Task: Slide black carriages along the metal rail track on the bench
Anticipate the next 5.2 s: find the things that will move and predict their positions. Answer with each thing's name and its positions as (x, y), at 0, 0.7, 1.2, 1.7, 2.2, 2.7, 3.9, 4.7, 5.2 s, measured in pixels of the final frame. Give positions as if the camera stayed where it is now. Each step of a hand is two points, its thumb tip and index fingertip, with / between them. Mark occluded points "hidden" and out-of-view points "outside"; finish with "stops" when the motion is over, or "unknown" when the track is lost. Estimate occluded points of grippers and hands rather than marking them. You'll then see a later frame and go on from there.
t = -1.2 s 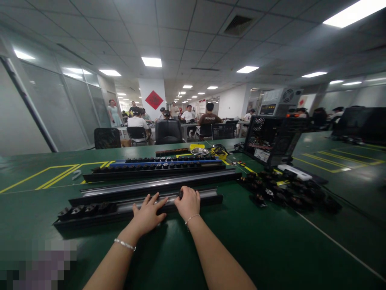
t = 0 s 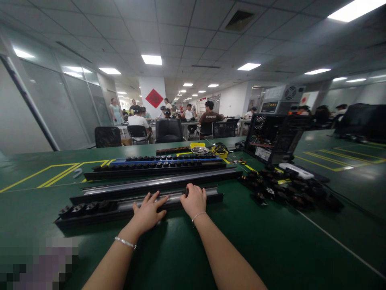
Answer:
black roller carriage: (187, 192) (192, 190) (193, 192) (195, 191) (197, 190) (197, 190) (201, 189) (204, 189) (205, 189)
right hand: (186, 195)/(186, 192) (190, 194)/(190, 191) (192, 194)/(192, 191) (193, 194)/(193, 191) (195, 193)/(195, 190) (196, 193)/(196, 190) (200, 192)/(200, 188) (202, 192)/(202, 188) (203, 192)/(203, 189)

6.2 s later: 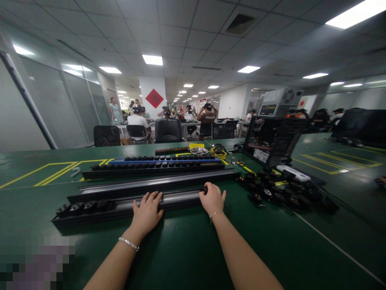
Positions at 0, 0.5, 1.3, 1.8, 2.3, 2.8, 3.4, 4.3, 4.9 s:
black roller carriage: (206, 189) (208, 189) (210, 189) (213, 188) (214, 188) (216, 188) (219, 188) (220, 188) (222, 187)
right hand: (204, 193)/(203, 189) (206, 192)/(206, 189) (208, 192)/(207, 187) (211, 191)/(210, 186) (212, 191)/(211, 186) (213, 191)/(213, 185) (216, 190)/(216, 185) (218, 190)/(218, 185) (219, 190)/(219, 185)

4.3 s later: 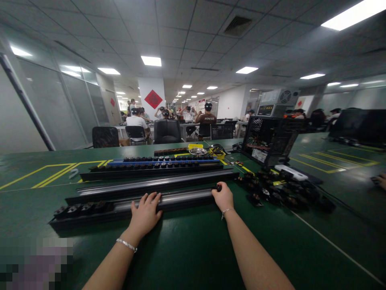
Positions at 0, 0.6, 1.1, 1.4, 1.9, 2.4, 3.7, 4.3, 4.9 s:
black roller carriage: (219, 188) (220, 187) (238, 191) (244, 192) (242, 188) hidden hidden hidden hidden
black roller carriage: (101, 205) (101, 205) (101, 205) (101, 205) (101, 205) hidden (109, 204) stops
left hand: (158, 210)/(160, 195) (158, 210)/(160, 194) (157, 210)/(160, 194) (159, 209)/(160, 195) (159, 203)/(158, 194) (114, 199)/(105, 195) (114, 202)/(106, 200) (119, 203)/(107, 202) (120, 203)/(110, 201)
right hand: (216, 190)/(216, 185) (217, 190)/(217, 185) (234, 193)/(235, 189) (242, 195)/(242, 190) (240, 190)/(239, 186) (206, 198)/(205, 198) (207, 194)/(207, 201) stops

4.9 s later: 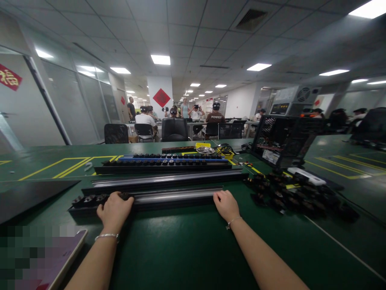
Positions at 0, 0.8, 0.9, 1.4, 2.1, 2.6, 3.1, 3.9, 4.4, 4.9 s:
black roller carriage: (123, 197) (125, 198) (125, 198) (127, 198) (129, 198) (130, 198) (130, 197) (135, 197) stops
left hand: (130, 196)/(121, 194) (131, 197)/(123, 197) (131, 197)/(124, 198) (133, 196)/(126, 198) (135, 196)/(129, 198) (136, 195)/(129, 198) (137, 196)/(130, 198) (141, 195)/(134, 199) stops

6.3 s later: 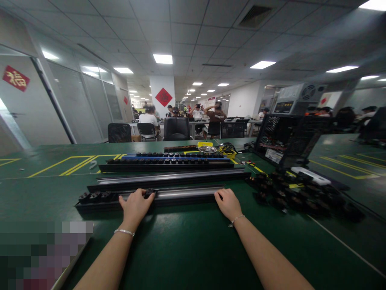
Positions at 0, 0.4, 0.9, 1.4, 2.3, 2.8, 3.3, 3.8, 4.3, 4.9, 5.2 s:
black roller carriage: (148, 193) (150, 193) (154, 193) (160, 193) (164, 191) (168, 191) (171, 191) (172, 192) (177, 192) stops
left hand: (154, 193)/(147, 194) (155, 193)/(149, 195) (157, 194)/(153, 194) (159, 195)/(156, 194) (162, 197)/(161, 194) (166, 200)/(165, 195) (168, 202)/(167, 193) (170, 204)/(169, 194) (171, 205)/(172, 192) (172, 204)/(174, 193) (175, 204)/(176, 192)

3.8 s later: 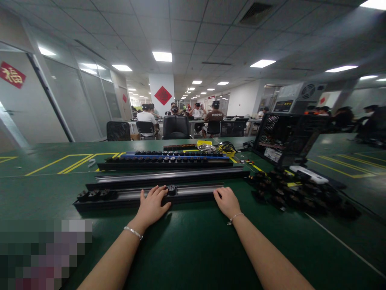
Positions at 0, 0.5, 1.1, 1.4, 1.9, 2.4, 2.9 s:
black roller carriage: (172, 190) (176, 190) (176, 189) (179, 190) (180, 189) (184, 190) (187, 190)
left hand: (169, 202)/(169, 192) (171, 203)/(172, 191) (172, 202)/(173, 191) (174, 202)/(175, 190) (175, 203)/(176, 191) (176, 204)/(179, 190) (178, 205)/(181, 190)
right hand: (215, 191)/(215, 196) (215, 190)/(215, 196) (215, 191)/(215, 196) (214, 191)/(212, 190) (194, 192)/(193, 185) (182, 191)/(185, 185) (185, 190)/(186, 185)

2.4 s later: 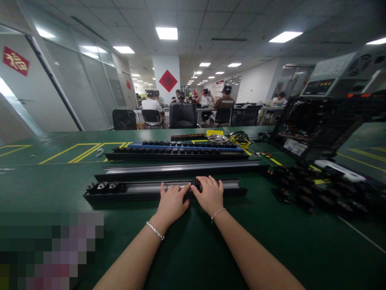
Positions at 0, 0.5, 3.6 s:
black roller carriage: (196, 184) (199, 185) (210, 183)
left hand: (187, 200)/(190, 185) (190, 200)/(192, 185) (161, 197)/(153, 163)
right hand: (194, 186)/(196, 179) (197, 185)/(197, 179) (208, 184)/(210, 184)

